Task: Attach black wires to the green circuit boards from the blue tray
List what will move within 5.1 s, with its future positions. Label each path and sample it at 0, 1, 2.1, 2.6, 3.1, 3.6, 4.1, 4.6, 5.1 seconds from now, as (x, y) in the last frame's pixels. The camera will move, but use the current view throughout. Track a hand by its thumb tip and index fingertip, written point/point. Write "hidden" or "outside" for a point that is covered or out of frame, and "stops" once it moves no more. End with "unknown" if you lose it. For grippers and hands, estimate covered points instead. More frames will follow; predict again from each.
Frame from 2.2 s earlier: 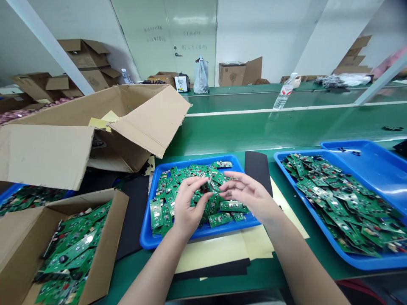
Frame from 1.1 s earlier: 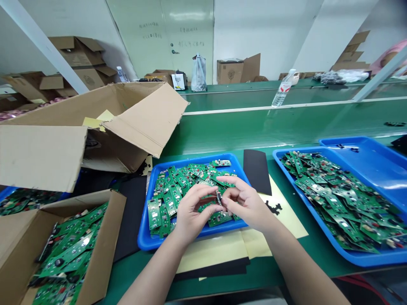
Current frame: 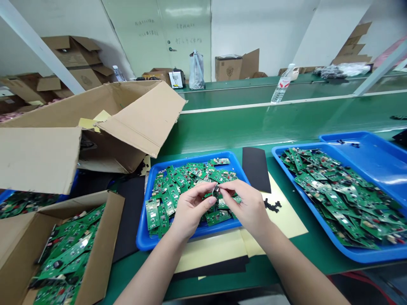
green circuit board: (215, 196) (214, 208) (213, 214) (213, 216) (211, 215) (217, 206) (217, 195) (214, 189) (211, 187)
short black strip: hidden hidden hidden hidden hidden (215, 192) (224, 195) (222, 189) (221, 188)
left hand: (217, 199)/(216, 186) (217, 202)/(220, 196) (218, 201)/(224, 194) (215, 197)/(224, 191) (210, 194)/(218, 185) (212, 195)/(210, 185) (219, 203)/(218, 183) (209, 196)/(216, 180) (207, 197)/(217, 182)
right hand: (224, 190)/(216, 188) (231, 189)/(216, 190) (226, 192)/(228, 196) (227, 190)/(221, 185) (225, 193)/(221, 195) (224, 196)/(223, 201) (229, 196)/(231, 202) (226, 185)/(228, 192) (226, 183)/(228, 190)

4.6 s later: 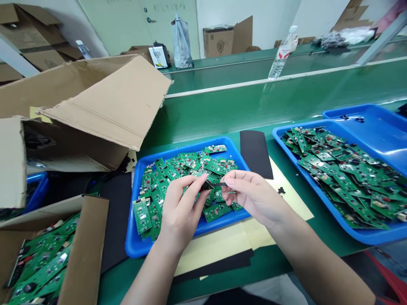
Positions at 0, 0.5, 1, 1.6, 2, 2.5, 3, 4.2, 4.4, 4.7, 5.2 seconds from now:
green circuit board: (209, 184) (205, 183) (200, 183) (199, 191) (207, 203) (209, 225) (203, 230) (203, 219) (204, 218) (210, 216) (206, 217)
short black strip: (219, 185) (218, 183) (229, 173) (210, 193) (215, 170) (213, 173) (212, 170) (217, 164) (218, 163) (216, 165) (216, 167)
left hand: (204, 192)/(211, 174) (202, 193)/(212, 176) (203, 192)/(199, 170) (206, 197)/(196, 172) (209, 203)/(200, 175) (214, 214)/(214, 184) (214, 218)/(216, 195) (216, 206)/(218, 193) stops
right hand: (224, 180)/(227, 187) (223, 177)/(226, 184) (236, 171)/(236, 178) (221, 195)/(220, 200) (223, 197)/(220, 183) (225, 199)/(221, 184) (221, 206)/(219, 182) (222, 196)/(223, 173) (222, 196)/(221, 171) (223, 196)/(218, 172) (223, 196)/(224, 176)

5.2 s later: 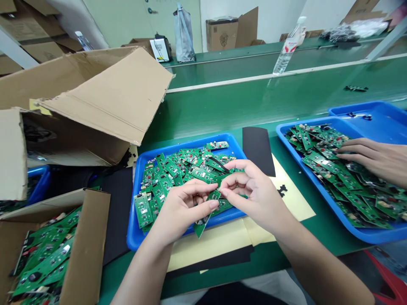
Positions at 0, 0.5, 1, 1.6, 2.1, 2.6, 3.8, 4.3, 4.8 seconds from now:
green circuit board: (207, 213) (208, 211) (206, 210) (204, 210) (203, 212) (205, 203) (206, 194) (212, 212) (217, 231)
short black strip: (218, 163) (223, 164) (226, 163) (222, 155) (217, 157) (225, 155) (236, 146) (282, 175) (277, 185)
left hand: (219, 204)/(220, 190) (216, 205)/(219, 183) (211, 201)/(220, 198) (213, 198)/(221, 204) (216, 199)/(221, 208) (216, 193)/(218, 192) (199, 179)/(201, 164) (202, 197)/(203, 178) (209, 216)/(208, 191)
right hand: (224, 192)/(225, 172) (226, 193)/(232, 173) (228, 192)/(235, 171) (225, 198)/(226, 164) (224, 194)/(218, 167) (228, 186)/(228, 164) (236, 170)/(240, 156) (290, 184)/(283, 182) (283, 199)/(277, 193)

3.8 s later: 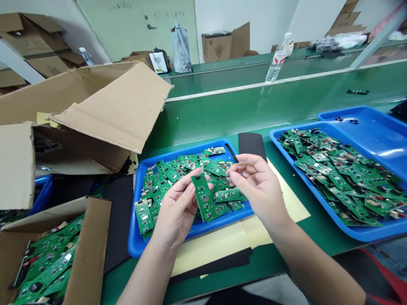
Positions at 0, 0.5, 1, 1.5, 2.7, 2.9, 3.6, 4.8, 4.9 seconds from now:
green circuit board: (204, 197) hidden hidden hidden hidden outside hidden hidden hidden
short black strip: (231, 152) (277, 178) (273, 188) (278, 191) (286, 184) (279, 189) (292, 219) (276, 192) (275, 191)
left hand: (198, 183)/(199, 170) (200, 200)/(201, 183) (206, 217)/(205, 194) (205, 233)/(209, 206) (219, 225)/(213, 194) (221, 254)/(220, 230) (278, 233)/(284, 221) (275, 180)/(268, 170) (276, 179)/(268, 169)
right hand: (231, 174)/(234, 161) (284, 186)/(278, 185) (279, 201)/(274, 196) (278, 195)/(280, 200) (285, 184)/(283, 186) (282, 188)/(277, 192) (293, 219)/(291, 221) (274, 189)/(281, 178) (276, 187)/(281, 178)

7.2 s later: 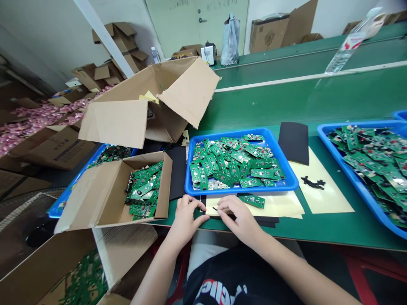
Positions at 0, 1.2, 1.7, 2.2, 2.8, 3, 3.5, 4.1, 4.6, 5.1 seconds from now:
green circuit board: (251, 201) (251, 201) (257, 206) (252, 212) (241, 205) (233, 177) (243, 113) (236, 113) (245, 127) (241, 120)
long black strip: (216, 209) outside (333, 219) (293, 212) (298, 177) (290, 146) (283, 109) (273, 107) (285, 100) (260, 101)
left hand: (205, 216)/(204, 212) (237, 218)/(233, 206) (243, 208)/(249, 204) (254, 213)/(243, 203) (243, 205)/(238, 192) (243, 170)/(238, 164) (260, 103)/(258, 102) (250, 103)/(250, 109) (248, 112)/(256, 104) (243, 108)/(254, 99)
right hand: (222, 211)/(220, 215) outside (332, 221)/(332, 221) (297, 214)/(290, 217) (290, 175)/(282, 170) (291, 152)/(281, 148) (271, 106)/(259, 109) (263, 106)/(256, 97) (282, 95)/(273, 102) (264, 103)/(256, 115)

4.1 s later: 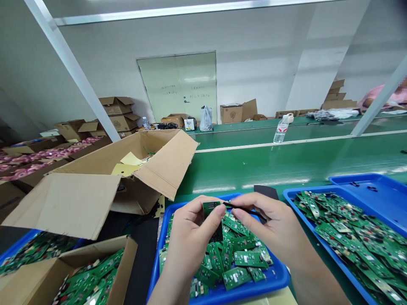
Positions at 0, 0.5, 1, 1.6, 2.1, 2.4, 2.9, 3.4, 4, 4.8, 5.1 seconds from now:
green circuit board: (214, 220) (224, 225) (220, 218) (221, 219) (222, 214) (225, 210) (227, 210) (228, 211) (232, 219) (239, 218) (229, 211)
long black strip: (246, 209) (255, 195) (233, 203) (226, 200) (227, 197) (228, 199) (248, 199) (239, 194) (267, 222) (272, 236) (242, 226)
left hand: (225, 207)/(226, 209) (225, 207)/(232, 193) (221, 203)/(229, 190) (222, 202)/(231, 190) (223, 198)/(233, 190) (226, 202)/(236, 208) (229, 205)/(232, 222) (225, 221)/(237, 200) (234, 232)/(240, 206) (223, 219)/(238, 208) (223, 212)/(233, 204)
right hand: (237, 208)/(230, 197) (251, 192)/(246, 195) (237, 207)/(233, 218) (235, 205)/(230, 216) (236, 200)/(230, 203) (238, 198)/(229, 195) (241, 202)/(237, 179) unknown

